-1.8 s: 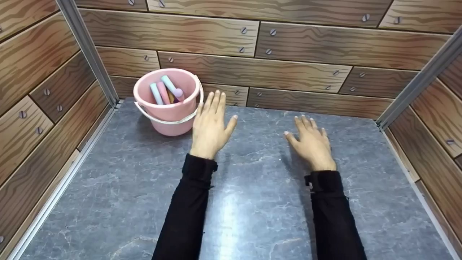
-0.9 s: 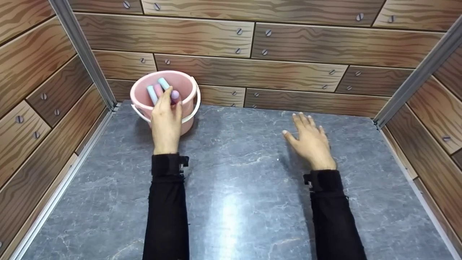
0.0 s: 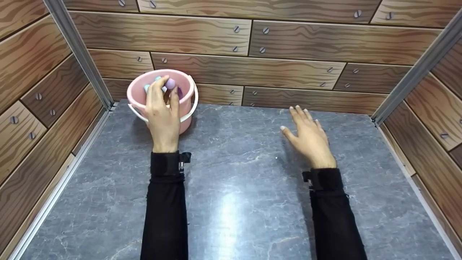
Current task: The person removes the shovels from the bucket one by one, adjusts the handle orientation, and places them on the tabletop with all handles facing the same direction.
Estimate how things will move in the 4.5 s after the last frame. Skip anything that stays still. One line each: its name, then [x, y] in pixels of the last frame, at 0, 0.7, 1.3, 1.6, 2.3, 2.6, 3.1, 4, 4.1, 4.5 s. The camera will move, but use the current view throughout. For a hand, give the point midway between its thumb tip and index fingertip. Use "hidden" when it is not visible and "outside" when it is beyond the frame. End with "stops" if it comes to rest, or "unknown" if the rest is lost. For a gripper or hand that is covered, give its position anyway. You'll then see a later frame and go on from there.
purple shovel with pink handle: [173, 87] [188, 85] [212, 98] [221, 101] [242, 109] [249, 112] [257, 120] [266, 124] [270, 123] [288, 120]
left hand: [180, 88] [195, 90] [216, 103] [224, 107] [245, 115] [252, 118] [261, 127] [262, 128] [262, 126] [259, 123]
right hand: [291, 122] [292, 116] [288, 115] [286, 115] [278, 117] [274, 120] [269, 124] [273, 130] [277, 128] [292, 126]

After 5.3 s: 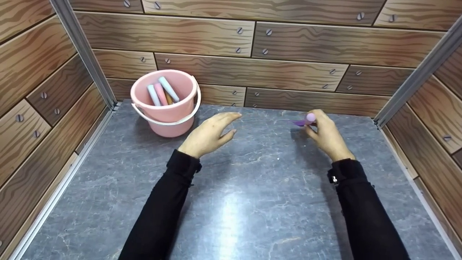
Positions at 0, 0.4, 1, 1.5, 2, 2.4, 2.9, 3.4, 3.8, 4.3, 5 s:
purple shovel with pink handle: [161, 94] [161, 94] [161, 94] [161, 94] [161, 94] [161, 94] [169, 95] [180, 105] [182, 109] stops
pink bucket with white handle: [166, 103] [166, 103] [166, 103] [166, 103] [166, 103] [166, 102] [172, 108] [178, 117] [181, 121] stops
light blue shovel: [169, 89] [169, 89] [169, 89] [169, 89] [169, 89] [169, 89] [178, 93] [189, 104] [191, 107] stops
left hand: [246, 127] [248, 136] [250, 144] [248, 144] [232, 122] [191, 109] [187, 120] [190, 132] [195, 140] [200, 128] [194, 109]
right hand: [311, 127] [315, 129] [316, 123] [314, 136] [313, 148] [313, 149] [312, 150] [311, 151] [311, 150] [307, 139] [290, 140]

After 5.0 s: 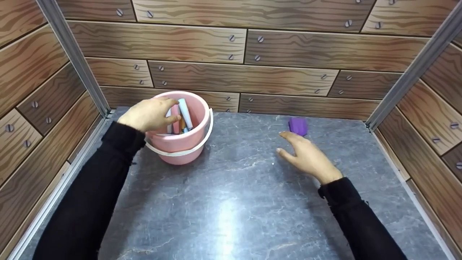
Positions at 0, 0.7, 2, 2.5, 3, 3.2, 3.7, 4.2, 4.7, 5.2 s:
purple shovel with pink handle: [175, 118] [175, 118] [173, 123] [165, 123] [168, 113] [170, 107] [175, 94] [182, 86] [197, 80] [212, 91]
left hand: [188, 116] [184, 120] [180, 120] [173, 110] [172, 97] [174, 93] [180, 87] [187, 85] [194, 90] [203, 107]
right hand: [284, 144] [274, 150] [273, 153] [272, 152] [272, 153] [272, 152] [272, 152] [275, 150] [280, 147] [282, 142]

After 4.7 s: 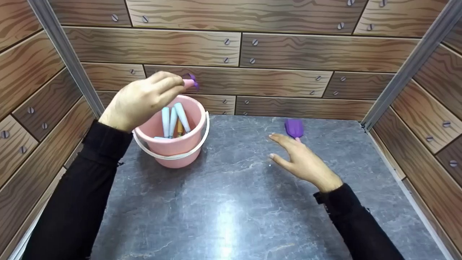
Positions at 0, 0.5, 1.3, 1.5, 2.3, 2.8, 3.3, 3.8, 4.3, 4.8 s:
purple shovel with pink handle: [190, 83] [205, 94] [234, 124] [239, 130] [251, 154] [251, 160] [259, 151] [269, 148] [277, 145] [281, 144]
left hand: [189, 93] [198, 110] [225, 137] [230, 142] [243, 161] [248, 166] [248, 162] [249, 159] [249, 165] [248, 170]
right hand: [276, 149] [278, 143] [274, 143] [272, 145] [261, 155] [260, 163] [269, 156] [277, 152] [282, 149] [285, 149]

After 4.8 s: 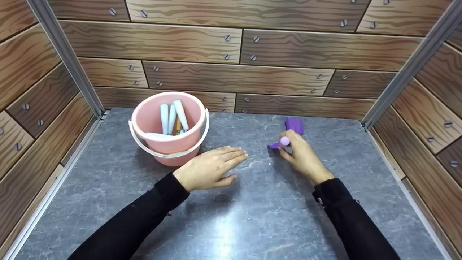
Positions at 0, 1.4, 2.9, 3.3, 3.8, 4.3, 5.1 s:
purple shovel with pink handle: [282, 143] [284, 137] [276, 133] stops
left hand: [248, 169] [249, 172] [251, 174] [251, 174] [245, 158] [236, 138] [217, 115]
right hand: [286, 148] [292, 128] [281, 154] [281, 154] [281, 140] [273, 142] [261, 149]

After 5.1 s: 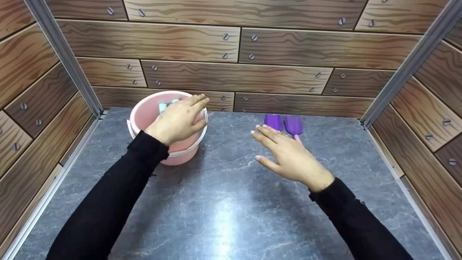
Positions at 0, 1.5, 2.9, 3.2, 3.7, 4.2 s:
light blue shovel: [175, 101] [175, 101] [175, 124] [177, 118] [177, 119] [176, 114]
left hand: [215, 114] [193, 109] [188, 125] [188, 130] [190, 121] [188, 110]
right hand: [259, 148] [245, 168] stops

